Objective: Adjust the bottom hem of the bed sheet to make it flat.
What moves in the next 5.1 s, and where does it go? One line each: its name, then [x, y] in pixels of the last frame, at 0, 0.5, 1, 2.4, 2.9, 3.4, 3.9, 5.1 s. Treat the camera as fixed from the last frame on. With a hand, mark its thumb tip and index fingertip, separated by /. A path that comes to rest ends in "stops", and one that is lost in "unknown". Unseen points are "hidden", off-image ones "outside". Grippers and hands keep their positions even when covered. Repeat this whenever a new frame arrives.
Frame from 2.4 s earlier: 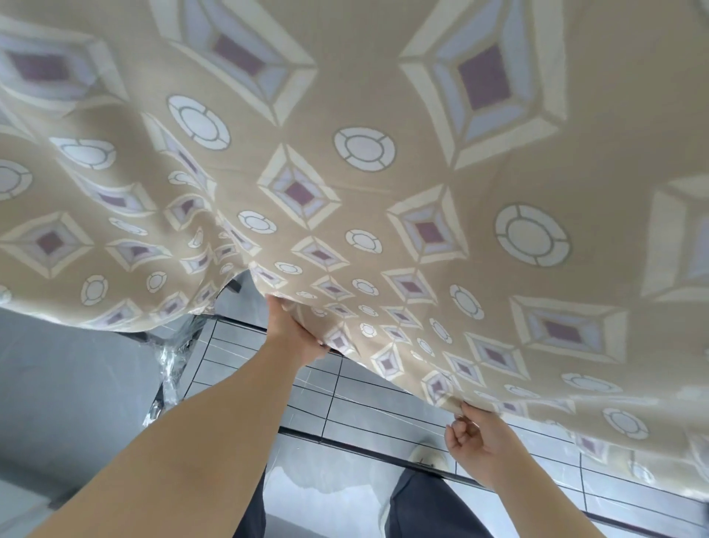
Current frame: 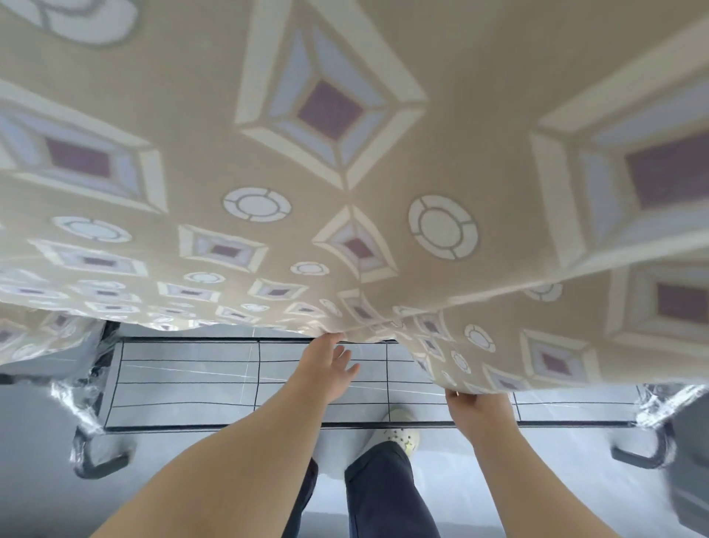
beige patterned bed sheet: [360, 183] [370, 188] [342, 194] [497, 222] [494, 212] [518, 240] [555, 239] [577, 255]
left hand: [346, 334]/[343, 332] [343, 331]/[335, 333] [315, 325]/[310, 333] [424, 364]/[425, 360] [417, 344]/[421, 340] [441, 333]/[438, 344] [444, 374]/[464, 380] unknown
right hand: [460, 341]/[456, 377] [450, 390]/[452, 384] [432, 360]/[433, 349] [491, 384]/[480, 387] [473, 357]/[475, 354] [546, 428]/[534, 422] [556, 432]/[538, 430] [548, 381]/[542, 385]

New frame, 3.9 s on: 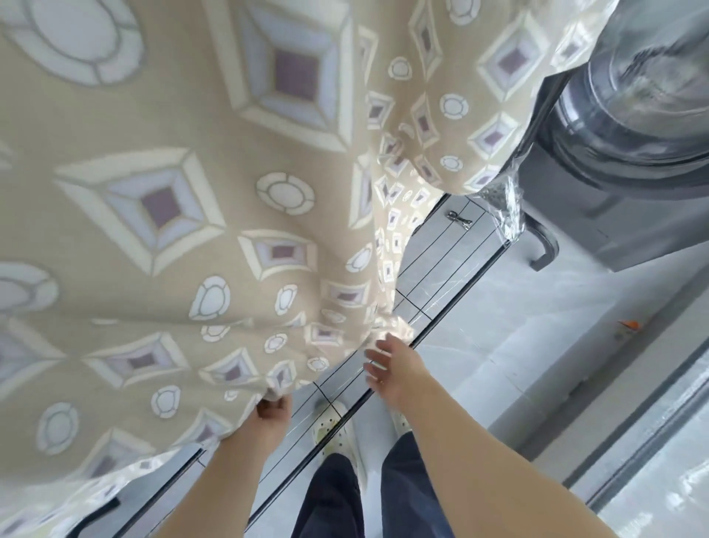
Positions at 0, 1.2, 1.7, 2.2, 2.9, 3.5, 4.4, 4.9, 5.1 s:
beige patterned bed sheet: [227, 211] [291, 191] [312, 213] [311, 225] [332, 62] outside outside outside outside
right hand: [382, 336]/[369, 347] [374, 293]/[369, 301] [365, 305]/[362, 311] [375, 314]/[373, 312] [491, 263]/[489, 260] [509, 192]/[509, 189] [579, 14]/[608, 10] outside outside

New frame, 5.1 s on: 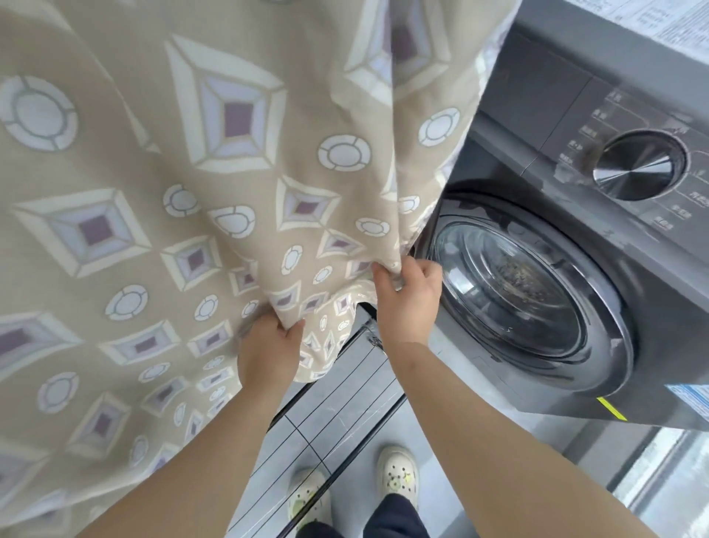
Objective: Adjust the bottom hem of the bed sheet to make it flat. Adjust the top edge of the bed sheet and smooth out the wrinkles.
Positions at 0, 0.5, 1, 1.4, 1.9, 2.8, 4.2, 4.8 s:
beige patterned bed sheet: [205, 216] [229, 237] [265, 243] [264, 227] [266, 234] hidden hidden hidden
left hand: [296, 316]/[290, 334] [335, 346]/[325, 353] [378, 344]/[349, 355] [348, 295]/[343, 315] [359, 300]/[355, 319] [425, 58]/outside unknown
right hand: [377, 266]/[382, 270] [424, 315]/[433, 324] [429, 328]/[449, 310] [446, 285]/[467, 304] [444, 285]/[468, 302] [488, 92]/outside unknown

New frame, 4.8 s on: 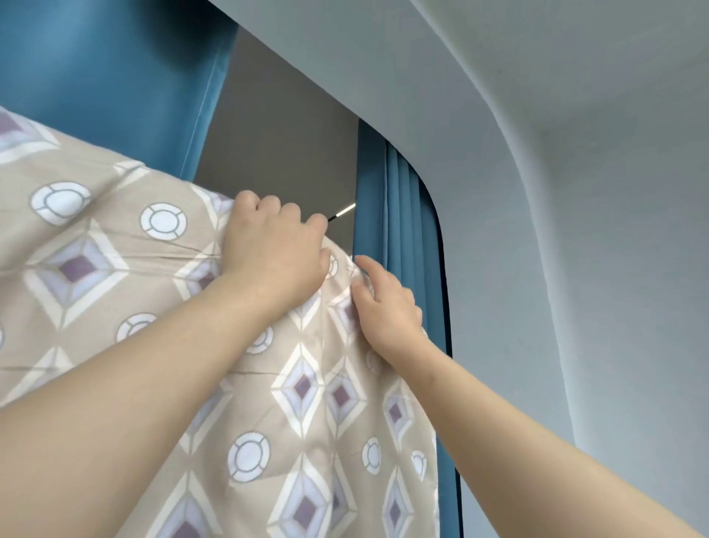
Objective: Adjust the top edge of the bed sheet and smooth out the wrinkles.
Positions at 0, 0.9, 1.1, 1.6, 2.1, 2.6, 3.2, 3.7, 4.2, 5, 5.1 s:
beige patterned bed sheet: [211, 349] [216, 350] [216, 352] [244, 355] [310, 360] [352, 378] [336, 371] [339, 366] [301, 369] [301, 381] [306, 384]
left hand: [326, 231]/[308, 223] [345, 237]/[325, 245] [347, 246]/[324, 252] [370, 255]/[352, 273] [429, 248]/[424, 272] [453, 272]/[433, 286] [425, 277]/[404, 287] [430, 253]/[427, 271] [382, 252]/[369, 264] [382, 271]/[378, 280] [390, 279]/[381, 284]
right hand: [359, 275]/[350, 250] [388, 299]/[387, 291] [391, 311]/[361, 333] [402, 298]/[395, 298] [485, 291]/[492, 292] [533, 312]/[535, 300] [446, 300]/[430, 304] [489, 283]/[471, 283] [446, 284]/[427, 287] [462, 350]/[471, 353] [485, 323]/[480, 331]

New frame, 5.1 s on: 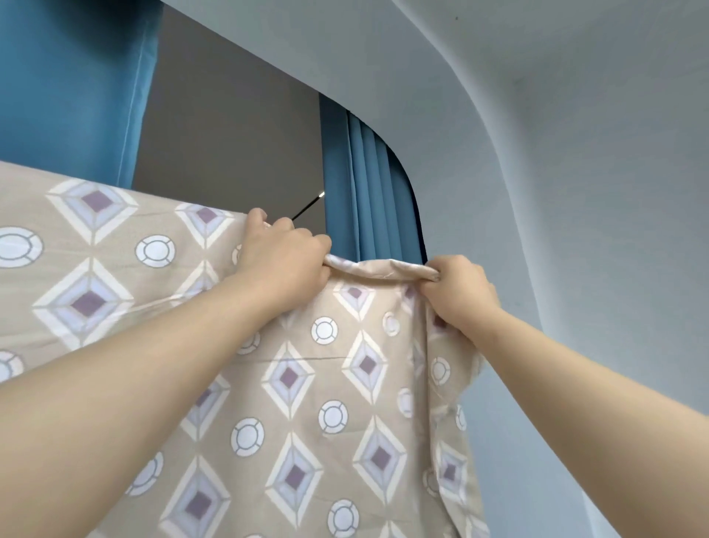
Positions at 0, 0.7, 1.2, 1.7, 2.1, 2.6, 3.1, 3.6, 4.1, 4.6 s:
beige patterned bed sheet: [244, 366] [292, 375] [269, 371] [218, 403] [201, 413] [216, 427] [238, 413] [254, 396] [265, 383] [262, 369]
left hand: [321, 250]/[315, 256] [338, 247]/[353, 252] [380, 263]/[377, 251] [392, 369]/[391, 361] [360, 373]/[359, 366] [384, 403]/[381, 385] [474, 398]/[434, 372] [437, 355]/[458, 336] [421, 331]/[435, 309] [368, 282]/[396, 256]
right hand: [429, 283]/[425, 292] [481, 261]/[476, 260] [449, 267]/[474, 269] [434, 354]/[423, 331] [450, 377]/[442, 396] [429, 420]/[431, 415] [472, 357]/[471, 354] [475, 302]/[473, 310] [530, 280]/[512, 272] [434, 295]/[439, 264]

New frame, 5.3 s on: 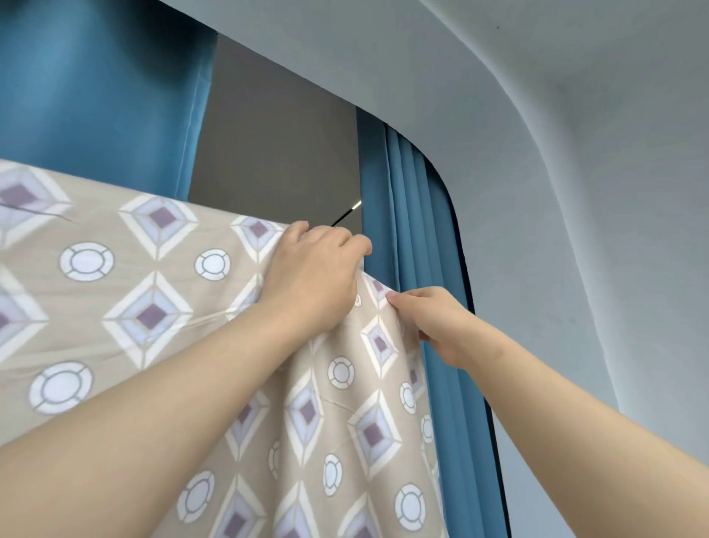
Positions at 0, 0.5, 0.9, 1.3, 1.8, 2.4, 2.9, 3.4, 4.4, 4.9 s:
beige patterned bed sheet: [222, 361] [246, 375] [148, 366] [1, 363] outside outside hidden hidden hidden hidden
left hand: [342, 259]/[366, 242] [311, 245]/[326, 232] [198, 191]/[208, 196] [30, 123]/outside outside outside unknown
right hand: [385, 296]/[377, 315] [431, 293]/[406, 281] [260, 206]/[245, 211] [179, 180]/[186, 230] outside outside unknown

